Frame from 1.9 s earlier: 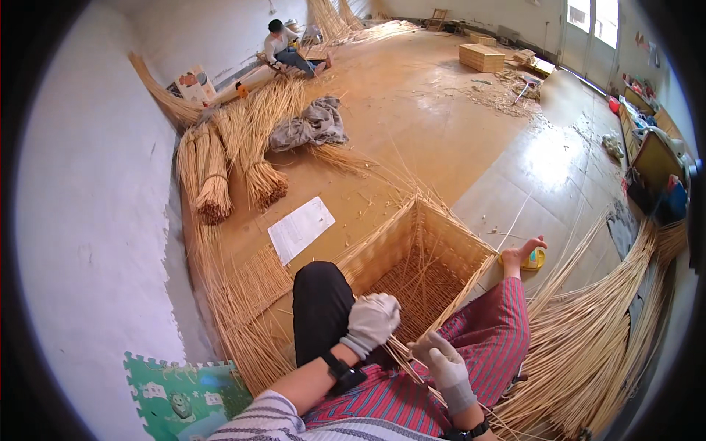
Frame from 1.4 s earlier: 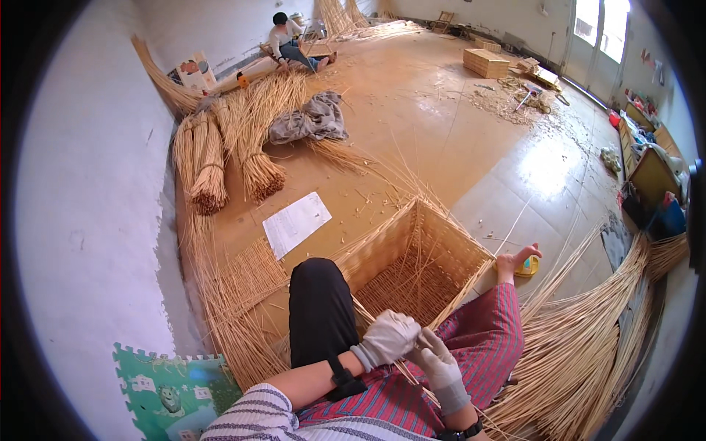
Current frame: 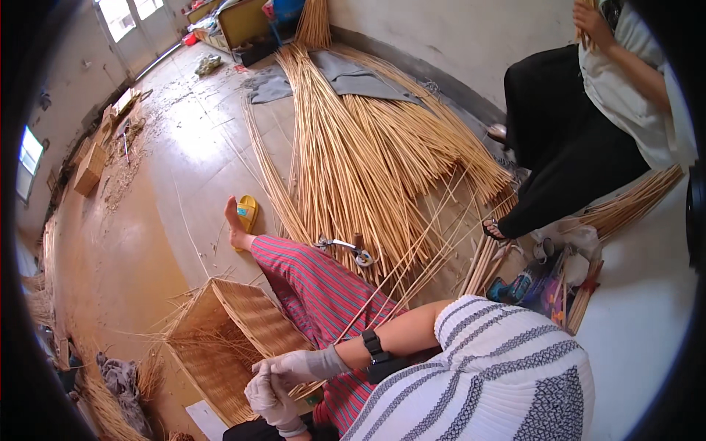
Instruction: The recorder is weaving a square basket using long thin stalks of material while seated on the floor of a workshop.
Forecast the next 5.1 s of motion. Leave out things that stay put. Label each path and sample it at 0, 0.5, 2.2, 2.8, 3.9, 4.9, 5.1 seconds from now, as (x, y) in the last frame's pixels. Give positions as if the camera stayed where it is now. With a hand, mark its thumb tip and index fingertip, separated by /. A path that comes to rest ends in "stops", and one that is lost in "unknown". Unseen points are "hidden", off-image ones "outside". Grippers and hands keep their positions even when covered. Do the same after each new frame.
red-handled pruning shears: (336, 244) (336, 244) (336, 244) (336, 244) (336, 244) (315, 234) (313, 263)
white work glove: (298, 366) (284, 375) (284, 348) (274, 308) hidden (396, 237) (396, 237)
left hand: (272, 378)/(264, 366) (247, 383)/(241, 384) (280, 363)/(273, 353) (317, 390)/(294, 384) (304, 372)/(297, 384) (285, 365)/(287, 380) (291, 366)/(291, 376)
right hand: (266, 368)/(251, 370) (254, 387)/(252, 393) (282, 338)/(245, 318) (285, 310)/(290, 309) (367, 231)/(367, 223) (329, 232)/(329, 228) (319, 276)/(322, 252)

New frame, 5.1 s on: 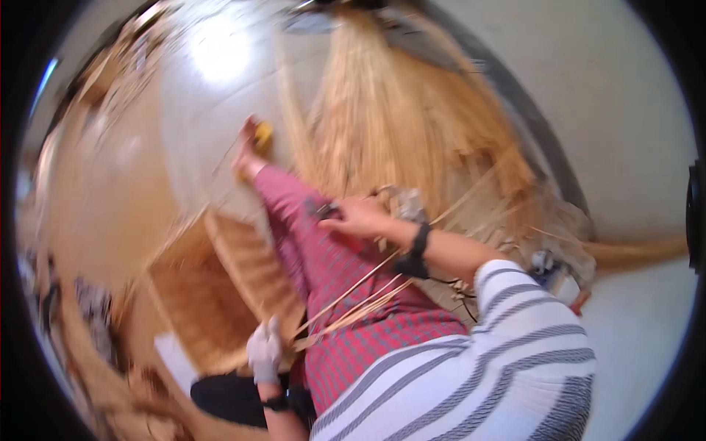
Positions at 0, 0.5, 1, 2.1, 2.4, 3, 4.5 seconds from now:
red-handled pruning shears: (325, 211) (310, 295) (297, 334) (272, 296) (277, 294) (313, 215) (318, 220)
small bunch of thin stalks: (194, 278) (194, 278) (194, 278) (194, 278) (194, 278) (199, 277) (191, 308)
left hand: (276, 319)/(273, 329) (253, 312)/(251, 311) (254, 310)/(261, 303) (216, 268)/(217, 249) (242, 288)/(233, 273) (234, 280)/(208, 296) (270, 313)/(265, 303)
right hand: (327, 226)/(335, 200) (294, 288)/(303, 299) (283, 344)/(298, 349) (261, 308)/(274, 310) (264, 307)/(277, 308) (311, 223)/(318, 221) (312, 220)/(314, 224)

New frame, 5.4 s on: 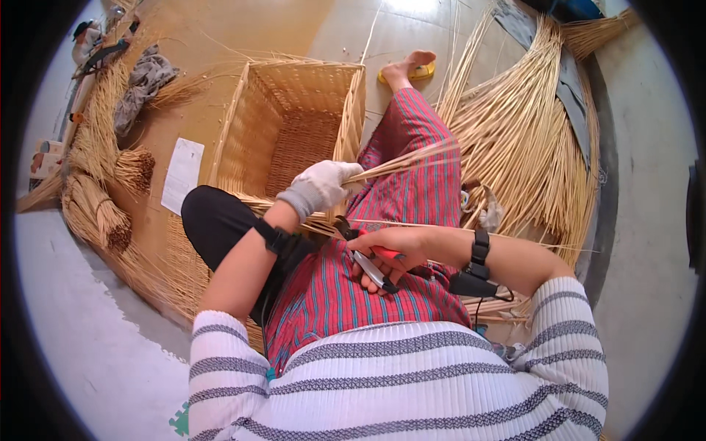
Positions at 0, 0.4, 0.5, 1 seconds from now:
small bunch of thin stalks: (392, 166) (414, 201) (416, 206) (392, 147)
left hand: (354, 192)/(361, 182) (366, 230)/(371, 218) (366, 231)/(373, 220) (374, 179)/(375, 176)
right hand: (348, 244)/(359, 275) (338, 248)/(344, 276) (340, 248)/(345, 275) (347, 259)/(358, 280)

